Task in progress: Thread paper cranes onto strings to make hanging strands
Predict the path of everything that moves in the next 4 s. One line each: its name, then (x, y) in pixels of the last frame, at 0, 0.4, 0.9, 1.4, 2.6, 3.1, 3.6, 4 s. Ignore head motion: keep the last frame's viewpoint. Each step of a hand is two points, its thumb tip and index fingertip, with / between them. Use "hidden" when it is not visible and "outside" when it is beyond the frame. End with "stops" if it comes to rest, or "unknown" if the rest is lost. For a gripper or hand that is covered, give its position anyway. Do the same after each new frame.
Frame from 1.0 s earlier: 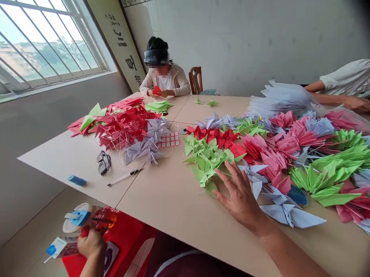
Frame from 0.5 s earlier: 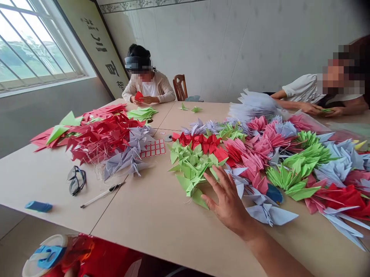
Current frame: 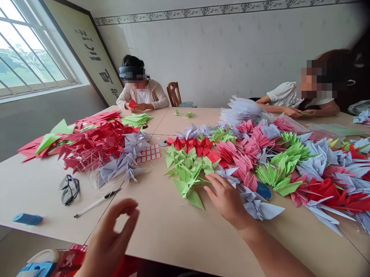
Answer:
strand of green paper cranes: (187, 182) (187, 182) (189, 186) (189, 188) (199, 194) (195, 180) (187, 175) (192, 178)
left hand: (152, 206)/(149, 200) (175, 174)/(178, 175) (186, 195)/(187, 188) (191, 189)/(188, 187) (188, 199)/(190, 196) (215, 167)/(217, 172) (204, 153)/(204, 160) (206, 156)/(207, 163)
right hand: (209, 183)/(203, 176) (203, 186)/(199, 188) (192, 200)/(190, 191) (201, 196)/(195, 196) (230, 170)/(225, 169) (255, 134)/(241, 129) (204, 153)/(196, 154) (196, 160)/(207, 173)

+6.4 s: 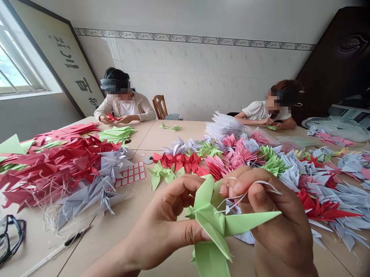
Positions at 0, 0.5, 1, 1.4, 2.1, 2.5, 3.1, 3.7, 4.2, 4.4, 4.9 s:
strand of green paper cranes: (209, 231) (200, 231) (197, 231) (195, 239) (196, 244) (195, 243) (195, 246) (198, 247) (198, 249) (198, 251) (200, 248)
left hand: (211, 227)/(206, 197) (204, 214)/(202, 192) (206, 206)/(200, 185) (210, 209)/(202, 190) (203, 208)/(208, 206) (208, 205)/(201, 221) (208, 210)/(201, 223) (211, 214)/(207, 228) (212, 215)/(202, 232) (213, 214)/(204, 229) (212, 213)/(202, 223)
right hand: (252, 187)/(238, 197) (263, 184)/(234, 189) (233, 207)/(223, 192) (222, 206)/(222, 204) (208, 206)/(215, 220) (210, 199)/(211, 210) (208, 205)/(210, 215) (210, 207)/(219, 219) (213, 200)/(215, 216) (212, 196)/(219, 215) (210, 198)/(216, 213)

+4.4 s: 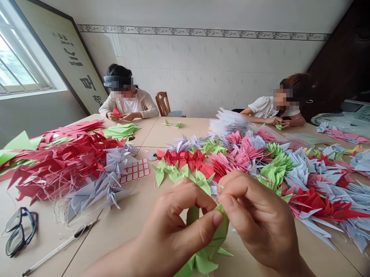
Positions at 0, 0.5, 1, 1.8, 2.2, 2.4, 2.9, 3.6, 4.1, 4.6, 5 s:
left hand: (220, 212)/(211, 227) (220, 210)/(209, 221) (225, 216)/(212, 222) (222, 215)/(210, 223) (224, 219)/(214, 226) (225, 221)/(216, 226) (227, 227)/(222, 227) (225, 227)/(223, 220) (174, 168)/(174, 216) (178, 160)/(166, 197) (177, 160)/(165, 196)
right hand: (220, 193)/(227, 213) (217, 196)/(225, 211) (220, 200)/(228, 217) (220, 212)/(224, 214) (222, 211)/(228, 221) (222, 213)/(228, 223) (223, 219)/(231, 231) (216, 216)/(230, 229) (221, 218)/(227, 235) (222, 216)/(231, 235) (222, 215)/(230, 234)

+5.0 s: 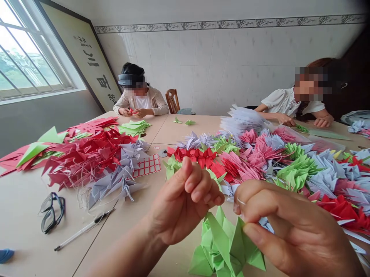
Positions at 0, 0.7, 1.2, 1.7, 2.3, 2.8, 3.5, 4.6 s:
strand of green paper cranes: (223, 248) (224, 245) (238, 227) (231, 217) (225, 211) (221, 210) (223, 222) (219, 210)
single green paper crane: hidden hidden (247, 193) (240, 181) (229, 183) (219, 166) (230, 192) (226, 169)
left hand: (195, 155)/(181, 191) (190, 159)/(198, 189) (251, 219)/(250, 176) (233, 190)/(237, 177) (216, 190)/(229, 179) (218, 182)/(221, 170) (228, 213)/(224, 193) (220, 181)/(214, 161)
right hand: (243, 215)/(253, 235) (246, 206)/(258, 222) (281, 170)/(280, 180) (280, 179)/(277, 179) (351, 180)/(338, 159) outside/(361, 176) (326, 160)/(301, 160) (223, 184)/(231, 185)

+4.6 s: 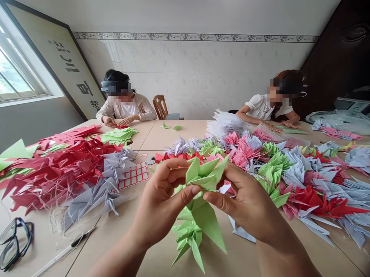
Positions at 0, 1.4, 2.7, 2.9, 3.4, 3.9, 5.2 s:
strand of green paper cranes: (198, 215) (195, 225) (198, 206) (192, 203) (198, 199) (200, 208) (197, 204)
single green paper crane: (205, 174) (200, 174) (223, 151) (229, 149) (238, 152) (240, 153) (227, 163)
left hand: (198, 186)/(192, 168) (204, 184)/(200, 200) (201, 190)/(203, 163) (196, 186)/(195, 157) (193, 192)/(200, 186) (200, 196)/(196, 186) (195, 178)/(182, 163)
right hand: (203, 189)/(210, 189) (197, 186)/(207, 204) (226, 151)/(217, 172) (225, 157)/(223, 172) (229, 162)/(224, 181) (222, 165)/(218, 175) (205, 179)/(203, 179)

